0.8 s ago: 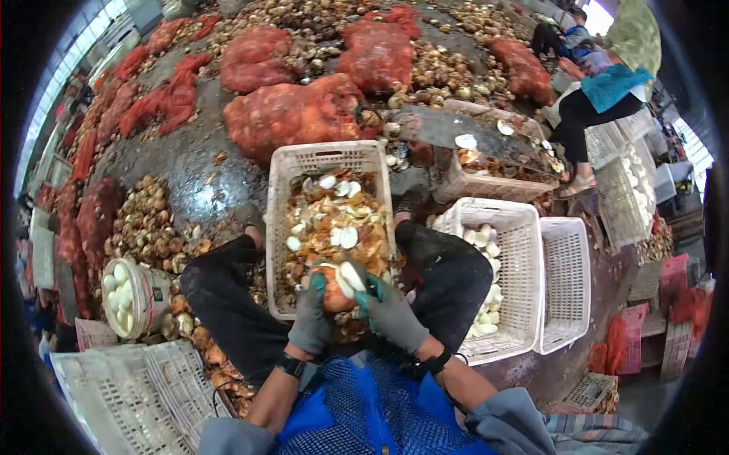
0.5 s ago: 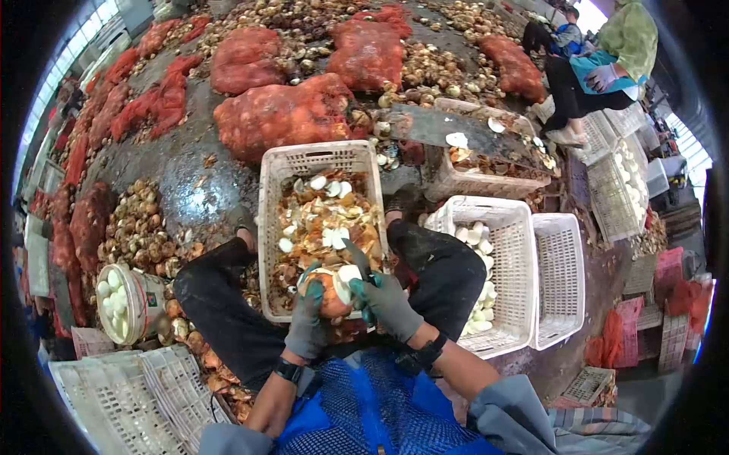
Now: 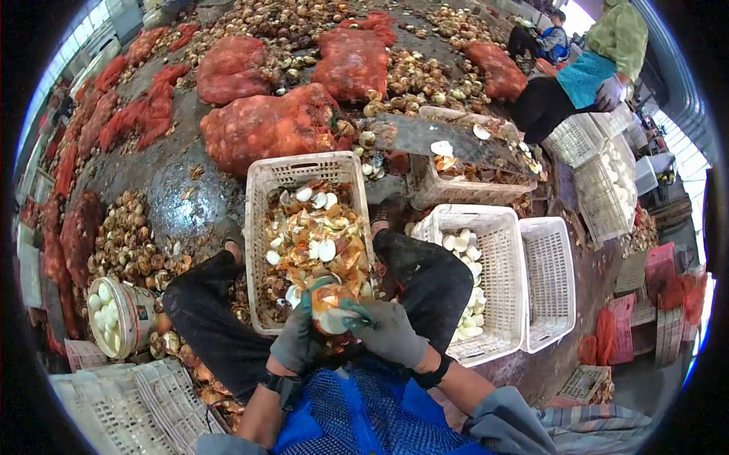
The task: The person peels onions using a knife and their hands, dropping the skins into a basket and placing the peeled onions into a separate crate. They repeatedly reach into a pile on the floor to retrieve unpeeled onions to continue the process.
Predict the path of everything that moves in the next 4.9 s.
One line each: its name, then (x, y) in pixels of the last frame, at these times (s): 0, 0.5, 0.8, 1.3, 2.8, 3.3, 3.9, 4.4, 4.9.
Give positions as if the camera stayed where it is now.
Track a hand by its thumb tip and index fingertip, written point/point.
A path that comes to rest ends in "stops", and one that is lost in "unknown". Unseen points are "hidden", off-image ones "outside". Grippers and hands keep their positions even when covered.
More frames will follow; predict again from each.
onion: (333, 309) (318, 303) (311, 296) (306, 298) (304, 292) (318, 298) (325, 301) (311, 292) (305, 288)
knife: (358, 317) (340, 252) (326, 227) (344, 239) (345, 258) (337, 296) (348, 292) (363, 256) (324, 291)
left hand: (306, 293)/(336, 286) (289, 284)/(326, 276) (281, 286)/(311, 275) (275, 288)/(300, 271) (290, 294)/(289, 268) (331, 309)/(302, 271) (335, 309)/(311, 275) (299, 299)/(298, 268) (300, 291)/(291, 267)
right hand: (349, 325)/(348, 304) (335, 274)/(336, 285) (325, 253)/(336, 249) (340, 255)/(343, 262) (353, 289)/(351, 275) (348, 319)/(347, 289) (350, 305)/(347, 292) (365, 277)/(360, 275) (337, 319)/(338, 296)

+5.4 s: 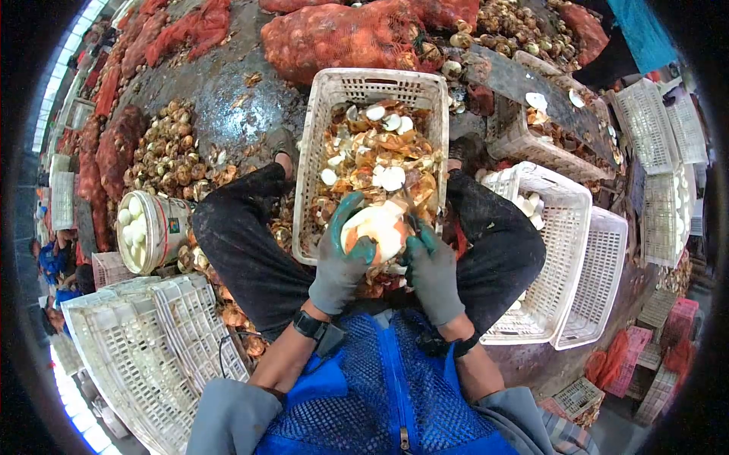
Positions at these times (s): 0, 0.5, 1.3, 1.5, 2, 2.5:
onion: (374, 233) (377, 228) (383, 234) (391, 244) (393, 248) (388, 257)
knife: (412, 216) (398, 231) (436, 196) (420, 202) (437, 201) (429, 207)
left hand: (372, 239)/(357, 200) (379, 235)/(363, 200) (374, 234)/(376, 204) (382, 241)/(384, 213) (375, 245)/(389, 218) (382, 253)/(389, 223)
right hand: (412, 248)/(412, 224) (403, 265)/(415, 229) (431, 226)/(427, 219) (413, 227)/(418, 224) (422, 225)/(420, 232) (415, 234)/(418, 236)

